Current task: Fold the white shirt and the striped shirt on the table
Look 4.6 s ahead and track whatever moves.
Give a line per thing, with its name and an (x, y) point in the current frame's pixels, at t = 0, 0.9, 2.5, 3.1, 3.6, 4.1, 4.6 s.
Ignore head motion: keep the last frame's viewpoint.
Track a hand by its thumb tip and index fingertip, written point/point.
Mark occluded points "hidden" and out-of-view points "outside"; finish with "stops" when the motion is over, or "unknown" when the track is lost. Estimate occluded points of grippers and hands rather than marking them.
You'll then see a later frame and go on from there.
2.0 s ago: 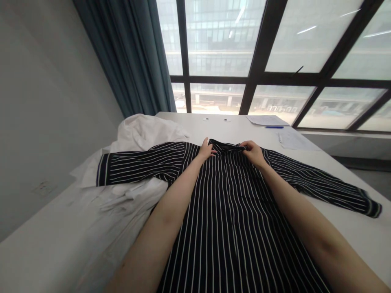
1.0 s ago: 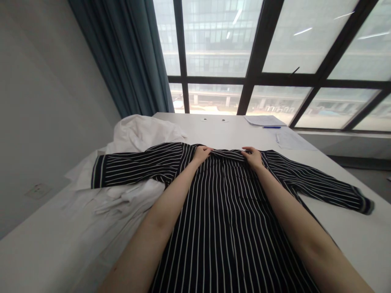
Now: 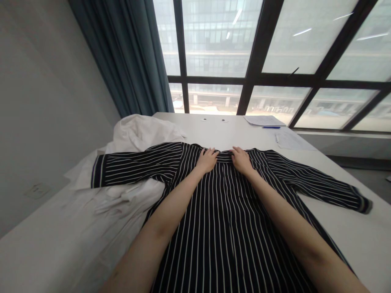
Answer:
black shirt with white stripes: (228, 218) (227, 218) (229, 224) (230, 224) (230, 230) (228, 225) (228, 226)
left hand: (215, 158)/(218, 152) (221, 158)/(220, 151) (209, 164)/(209, 155) (220, 185)/(219, 174) (216, 176)/(216, 165) (226, 186)/(230, 183) (226, 203)/(235, 193)

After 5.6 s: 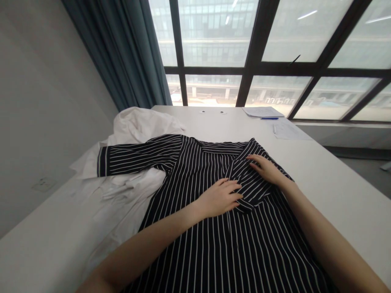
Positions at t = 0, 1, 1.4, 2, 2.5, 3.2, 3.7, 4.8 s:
left hand: (237, 203)/(243, 197) (241, 214)/(249, 204) (244, 219)/(250, 203) (243, 218)/(250, 202) (243, 211)/(242, 191) stops
right hand: (252, 163)/(246, 159) (255, 154)/(253, 148) (247, 158)/(244, 152) (252, 154)/(249, 150) (248, 175)/(246, 175) (258, 171)/(253, 172) (252, 178)/(248, 179) (256, 176)/(247, 174)

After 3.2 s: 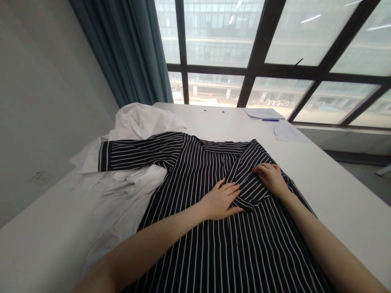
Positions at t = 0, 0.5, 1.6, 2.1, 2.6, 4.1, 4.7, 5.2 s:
black shirt with white stripes: (225, 212) (226, 212) (225, 212) (225, 213) (226, 212) (226, 216) (225, 219) (226, 223)
left hand: (243, 210)/(242, 193) (242, 210)/(242, 189) (243, 209)/(242, 190) (244, 209)/(243, 189) (243, 210)/(244, 192) (237, 208)/(242, 191) (126, 143)/(128, 143) (165, 141)/(167, 130)
right hand: (258, 172)/(254, 172) (253, 178)/(249, 179) (256, 176)/(248, 174) (258, 175)/(251, 173) (254, 176)/(251, 175) (257, 174)/(251, 167) (261, 172)/(257, 165) (244, 164)/(239, 158)

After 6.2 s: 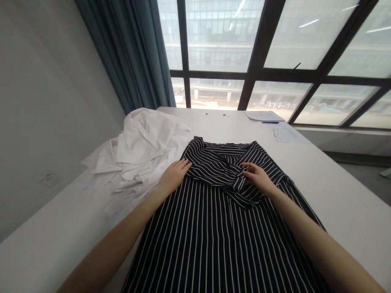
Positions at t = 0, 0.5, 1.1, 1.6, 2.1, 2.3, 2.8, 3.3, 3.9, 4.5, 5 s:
left hand: (181, 172)/(191, 165) (197, 150)/(200, 146) (194, 146)/(194, 139) (195, 139)/(196, 139) (195, 138)/(197, 136) (206, 154)/(206, 150) (211, 164)/(211, 156) (217, 177)/(220, 167) (205, 163)/(203, 155) (202, 157)/(201, 151) (204, 157)/(203, 149)
right hand: (241, 172)/(240, 164) (236, 178)/(236, 168) (235, 185)/(234, 179) (227, 190)/(223, 185) (231, 191)/(225, 190) (238, 176)/(232, 176) (238, 180)/(232, 175) (230, 191)/(225, 178) (235, 187)/(229, 177) (259, 158)/(258, 154) (250, 160)/(250, 153)

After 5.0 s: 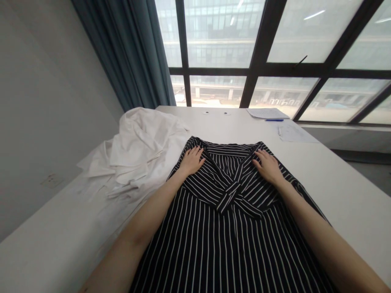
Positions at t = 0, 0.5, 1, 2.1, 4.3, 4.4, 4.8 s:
black shirt with white stripes: (229, 212) (229, 213) (229, 214) (230, 215) (243, 265) (244, 268) (243, 262)
left hand: (204, 158)/(203, 149) (205, 158)/(204, 148) (212, 165)/(219, 161) (203, 161)/(202, 151) (138, 288)/(175, 277) (145, 254)/(174, 244) (177, 190)/(175, 187)
right hand: (253, 160)/(253, 153) (219, 194)/(214, 178) stops

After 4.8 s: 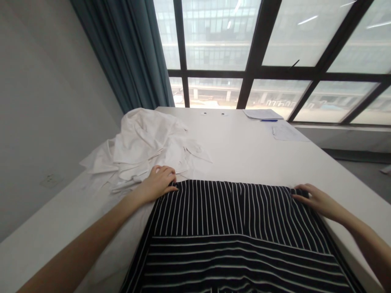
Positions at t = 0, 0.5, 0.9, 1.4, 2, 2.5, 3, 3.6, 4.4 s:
black shirt with white stripes: (237, 247) (238, 246) (235, 204) (233, 203) (233, 203) (233, 203) (235, 208) stops
left hand: (177, 185)/(175, 183) (172, 180)/(173, 179) (181, 147)/(184, 145) (182, 168)/(186, 162) (181, 184)/(181, 175) (181, 194)/(182, 178) (167, 208)/(173, 196) (200, 218)/(203, 215) (197, 240)/(208, 229)
right hand: (293, 194)/(292, 191) (298, 192)/(306, 194) (283, 161)/(289, 162) (291, 180)/(293, 176) (288, 202)/(286, 190) (300, 209)/(293, 201) (310, 239)/(299, 229) (259, 221)/(251, 217) (266, 253)/(255, 247)

